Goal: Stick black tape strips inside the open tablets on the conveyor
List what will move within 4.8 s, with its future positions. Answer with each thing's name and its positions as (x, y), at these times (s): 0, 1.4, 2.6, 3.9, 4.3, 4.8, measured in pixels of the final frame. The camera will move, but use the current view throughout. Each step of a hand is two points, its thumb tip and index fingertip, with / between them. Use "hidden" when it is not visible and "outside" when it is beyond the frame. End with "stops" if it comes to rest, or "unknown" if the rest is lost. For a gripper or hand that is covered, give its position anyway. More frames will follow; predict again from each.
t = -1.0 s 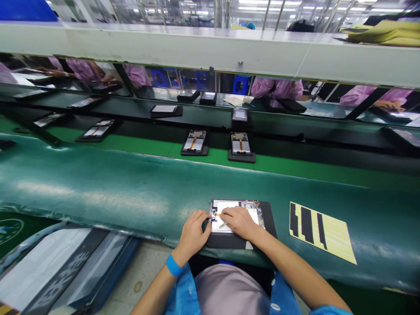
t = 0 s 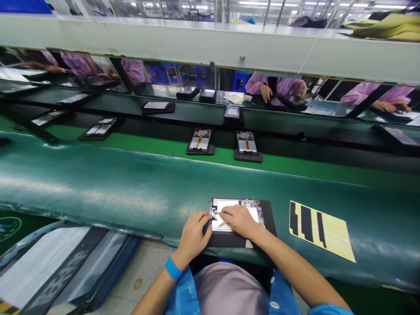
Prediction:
metal tweezers: (222, 224) (223, 223) (226, 215) (332, 231) (313, 221) (302, 217)
left hand: (209, 224)/(214, 218) (209, 225)/(214, 218) (218, 231)/(220, 216) (240, 231)/(244, 218) (291, 250)/(292, 232) (297, 248)/(297, 229)
right hand: (222, 215)/(222, 216) (222, 216)/(220, 217) (220, 217)/(220, 213) (321, 222)/(321, 223) (306, 216)/(304, 217) (300, 215)/(295, 215)

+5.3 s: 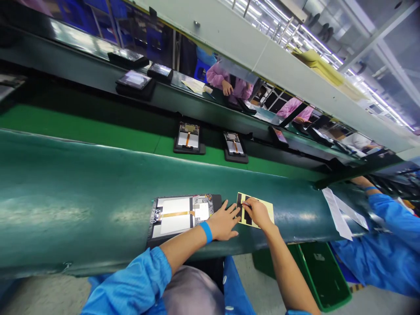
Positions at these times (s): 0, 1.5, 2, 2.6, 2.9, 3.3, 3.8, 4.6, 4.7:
metal tweezers: (245, 205) (251, 203) (177, 217) (174, 201) (182, 201) (172, 213) (167, 216) stops
small black tape strip: (240, 203) (246, 201) (170, 221) (168, 201) (173, 204) (160, 217) stops
left hand: (239, 234)/(241, 218) (240, 236)/(241, 221) (195, 268)/(195, 259) (148, 234)/(153, 227) (148, 228)/(153, 224) (148, 232)/(153, 226) (149, 237)/(156, 228) (153, 239)/(159, 228) (155, 239)/(161, 224)
right hand: (244, 205)/(243, 206) (249, 199)/(248, 203) (175, 218)/(174, 221) (168, 201)/(170, 206) (178, 199)/(179, 204) (173, 213)/(172, 216) (164, 215)/(165, 218) stops

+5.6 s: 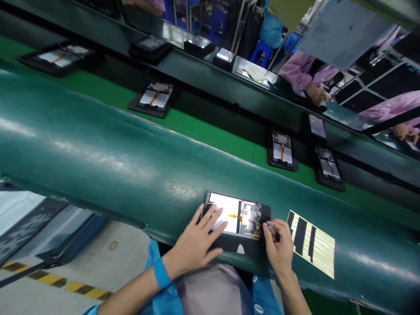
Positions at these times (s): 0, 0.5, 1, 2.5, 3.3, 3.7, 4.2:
open tablet on black foam pad: (233, 219) (229, 190) (238, 151) (278, 141) stops
open tablet on black foam pad: (282, 150) (282, 150) (282, 150) hidden (255, 191) (238, 182) (231, 183)
metal tweezers: (272, 230) (278, 242) (267, 240) hidden (283, 225) (248, 214) (240, 240)
left hand: (220, 246)/(227, 222) (220, 215)/(223, 193) (217, 167)/(221, 154) (216, 174)/(220, 169) (214, 175)/(216, 169) (209, 193)/(208, 183) (221, 188)/(213, 180)
right hand: (266, 226)/(267, 226) (273, 236)/(271, 235) (265, 236)/(261, 234) unknown

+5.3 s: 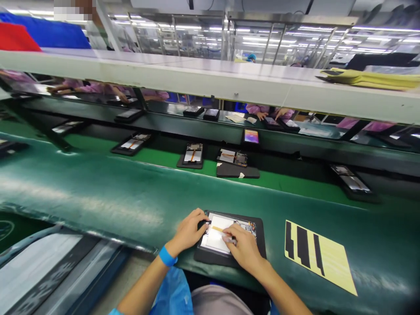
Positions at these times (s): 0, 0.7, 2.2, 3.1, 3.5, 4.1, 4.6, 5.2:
metal tweezers: (231, 239) (222, 233) hidden hidden hidden hidden hidden hidden
left hand: (206, 224)/(209, 222) (210, 227)/(210, 231) (203, 233)/(208, 230) (209, 245)/(212, 229) (209, 246)/(212, 229) (212, 246)/(212, 228) (209, 248)/(210, 230) (209, 249)/(212, 230)
right hand: (226, 238)/(222, 236) (219, 232)/(216, 232) (219, 232)/(215, 234) (218, 232)/(216, 234) (217, 232)/(216, 234) (217, 233)/(214, 234) (216, 239)/(212, 230) (219, 240)/(212, 230)

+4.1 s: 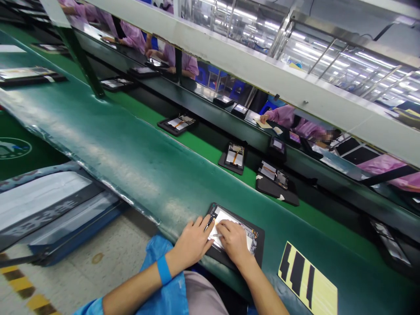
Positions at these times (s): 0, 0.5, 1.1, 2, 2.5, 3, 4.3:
left hand: (212, 238)/(215, 222) (208, 239)/(213, 222) (208, 240)/(215, 223) (208, 240)/(215, 223) (211, 242)/(216, 222) (212, 245)/(215, 223) (262, 286)/(265, 267)
right hand: (219, 228)/(216, 227) (216, 233)/(214, 223) (218, 235)/(215, 223) (216, 237)/(214, 222) (219, 227)/(214, 223) (216, 218)/(217, 222) (293, 280)/(293, 268)

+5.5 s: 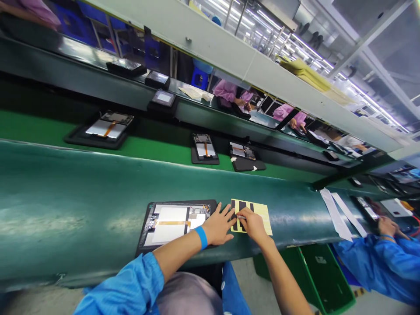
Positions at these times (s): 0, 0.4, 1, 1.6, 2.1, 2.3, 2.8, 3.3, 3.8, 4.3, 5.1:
open tablet on black foam pad: (177, 225) (177, 225) (177, 225) (177, 225) (177, 225) (177, 225) (177, 225) (177, 225) (181, 190) (189, 166) (199, 150)
metal tweezers: (240, 217) (240, 216) (245, 216) (216, 216) (163, 226) (163, 224) (164, 220) (185, 249) (207, 193) (211, 207) (229, 187)
small black tape strip: hidden hidden (240, 216) (208, 216) (156, 227) (154, 226) (155, 222) hidden hidden hidden hidden
left hand: (235, 237)/(238, 219) (235, 237)/(237, 219) (235, 237)/(238, 220) (219, 269)/(218, 256) (138, 250)/(144, 244) (145, 248)/(150, 236) (151, 247)/(157, 224) (148, 233)/(154, 213) (161, 223)/(172, 209) (181, 186)/(183, 183) (196, 180)/(197, 170)
right hand: (240, 216)/(237, 217) (239, 215)/(238, 217) (244, 214)/(243, 217) (214, 213)/(212, 218) (160, 227)/(157, 228) (162, 223)/(158, 224) (165, 218)/(161, 218) (180, 259)/(176, 241) (205, 194)/(206, 182) (208, 208)/(207, 200) (222, 183)/(224, 181)

